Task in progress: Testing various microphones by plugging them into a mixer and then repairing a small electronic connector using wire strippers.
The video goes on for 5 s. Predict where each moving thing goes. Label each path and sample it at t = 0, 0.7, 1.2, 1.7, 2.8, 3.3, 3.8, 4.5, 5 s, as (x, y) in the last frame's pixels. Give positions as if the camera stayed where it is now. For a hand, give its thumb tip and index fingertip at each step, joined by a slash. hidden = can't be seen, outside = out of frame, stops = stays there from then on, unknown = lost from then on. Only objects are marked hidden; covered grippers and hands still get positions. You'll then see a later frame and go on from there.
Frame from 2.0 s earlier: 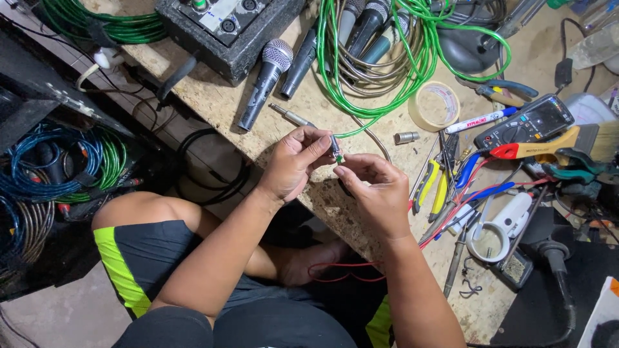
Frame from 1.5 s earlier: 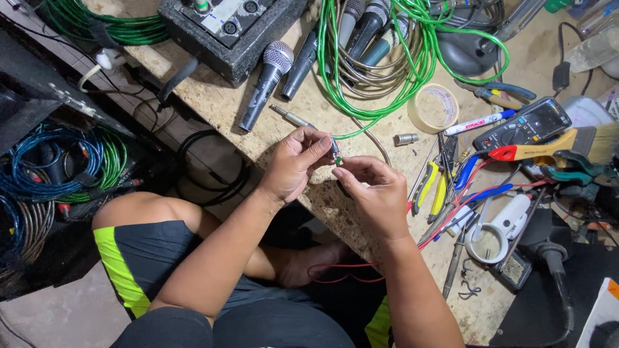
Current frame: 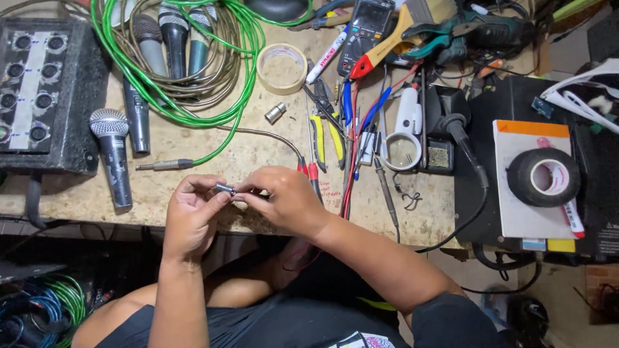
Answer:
small metal connector on brown cable: (225, 189) (235, 197) (236, 205) (239, 219) (235, 213) stops
left hand: (227, 192)/(215, 182) (232, 203)/(223, 195) outside (11, 123)/outside unknown
right hand: (238, 195)/(237, 191) (250, 195)/(246, 189) (240, 203)/(246, 197) (242, 230)/(240, 214) (326, 210)/(338, 203) (327, 214)/(338, 204) (328, 205)/(335, 199) (340, 196)/(336, 196) (340, 195)/(338, 197)

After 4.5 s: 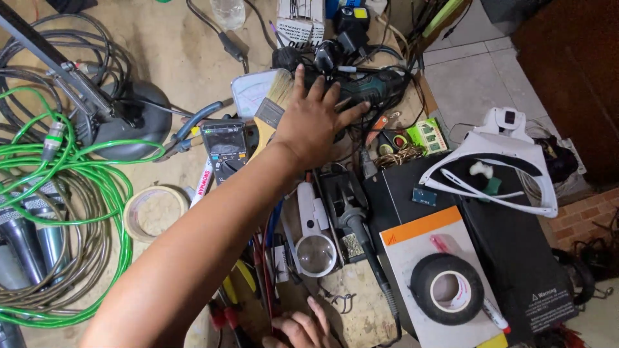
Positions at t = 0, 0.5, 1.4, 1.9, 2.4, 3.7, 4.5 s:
teal-handled snips: hidden hidden (327, 108) (323, 108) (314, 99) (302, 141) (302, 141)
left hand: (349, 152)/(362, 105) (326, 126)/(334, 107) (349, 146)/(353, 148) (341, 152)/(347, 150) (342, 133)/(347, 132) outside outside
right hand: (268, 336)/(264, 337) (271, 327)/(272, 325) (279, 323)/(273, 325) (263, 337)/(267, 338) (260, 345)/(267, 337) outside outside

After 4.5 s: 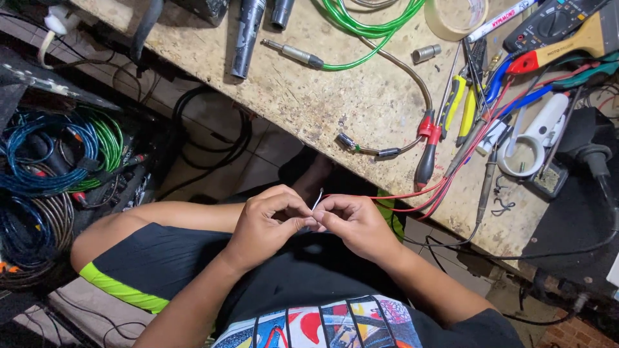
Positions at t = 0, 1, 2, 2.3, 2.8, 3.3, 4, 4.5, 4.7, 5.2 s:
thin white wire: (317, 201) (335, 209) (351, 167) (334, 143) (317, 184) (316, 176) (330, 179) (319, 169) (320, 170) (296, 209)
yellow-handled wire strippers: (466, 89) (466, 89) (466, 89) (466, 89) (466, 89) (466, 89) (475, 80) (480, 74) (494, 64) (518, 124)
left hand: (313, 215)/(310, 213) (333, 200)/(328, 202) (305, 153)/(306, 157) (202, 108)/(191, 117) (254, 114)/(253, 117) (268, 129)/(268, 119) (322, 107)/(321, 100) (319, 101)/(321, 95) (320, 98)/(323, 95) (336, 107)/(339, 108)
right hand: (314, 215)/(311, 219) (341, 197)/(331, 204) (390, 171)/(382, 179) (439, 159)/(432, 164) (451, 88)/(472, 84) (493, 95)/(505, 90) (448, 94)/(460, 108) (456, 93)/(465, 97) (488, 79)/(484, 90) (543, 137)/(478, 122)

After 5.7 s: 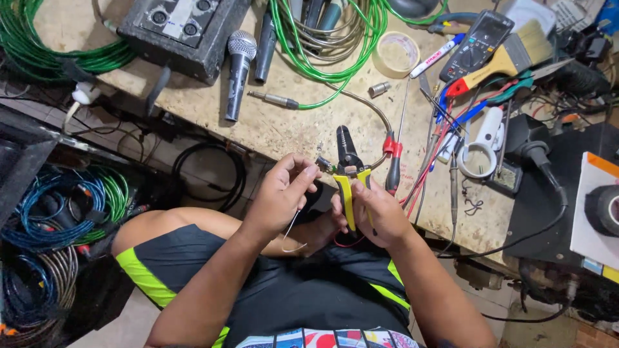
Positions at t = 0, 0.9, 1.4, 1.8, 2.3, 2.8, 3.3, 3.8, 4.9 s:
thin white wire: (288, 235) (303, 267) (303, 270) (306, 268) (320, 254) (343, 253) (317, 229) (331, 183) (325, 183)
yellow-handled wire strippers: (351, 176) (336, 192) (336, 192) (332, 193) (341, 184) (361, 176) (384, 193) (355, 203) (351, 204)
left hand: (311, 166)/(315, 169) (330, 199)/(319, 204) (331, 204)/(314, 221) (327, 202)/(329, 207) (336, 189)/(339, 202) (339, 192)/(341, 192) (330, 185)/(335, 173) (335, 183)/(336, 176) (327, 182)/(327, 182)
right hand: (355, 182)/(339, 183) (338, 206)/(346, 178) (342, 199)/(348, 175) (343, 194)/(346, 174) (351, 192)/(355, 168) (359, 196)/(366, 154) (362, 202)/(353, 211) (343, 218)/(327, 214) (340, 215)/(335, 201)

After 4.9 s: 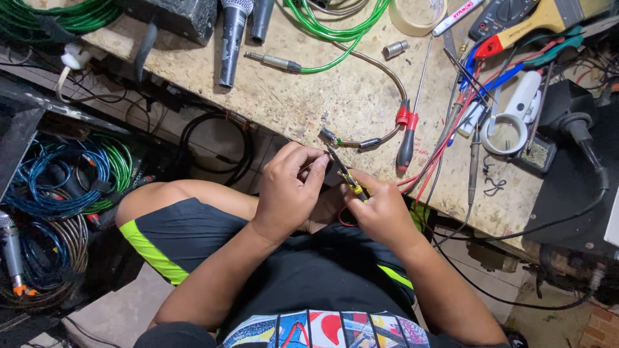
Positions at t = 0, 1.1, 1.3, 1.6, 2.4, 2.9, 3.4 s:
thin white wire: (324, 158) (307, 172) (308, 176) (295, 189) (181, 222) (208, 171) (271, 144)
yellow-handled wire strippers: (352, 182) (444, 129) (427, 136) stops
strand of solder wire: hidden hidden hidden hidden (231, 126) (261, 159) hidden
left hand: (325, 157)/(326, 157) (313, 182)/(290, 192) (313, 189)/(295, 196) (303, 202)/(296, 201) (203, 198)/(201, 187) (209, 177)/(212, 177) (269, 152)/(275, 148)
right hand: (342, 192)/(338, 176) (422, 133)/(475, 107) (394, 140)/(406, 126) (306, 183)/(304, 183) (230, 146)/(237, 136) (271, 189)/(263, 185) outside

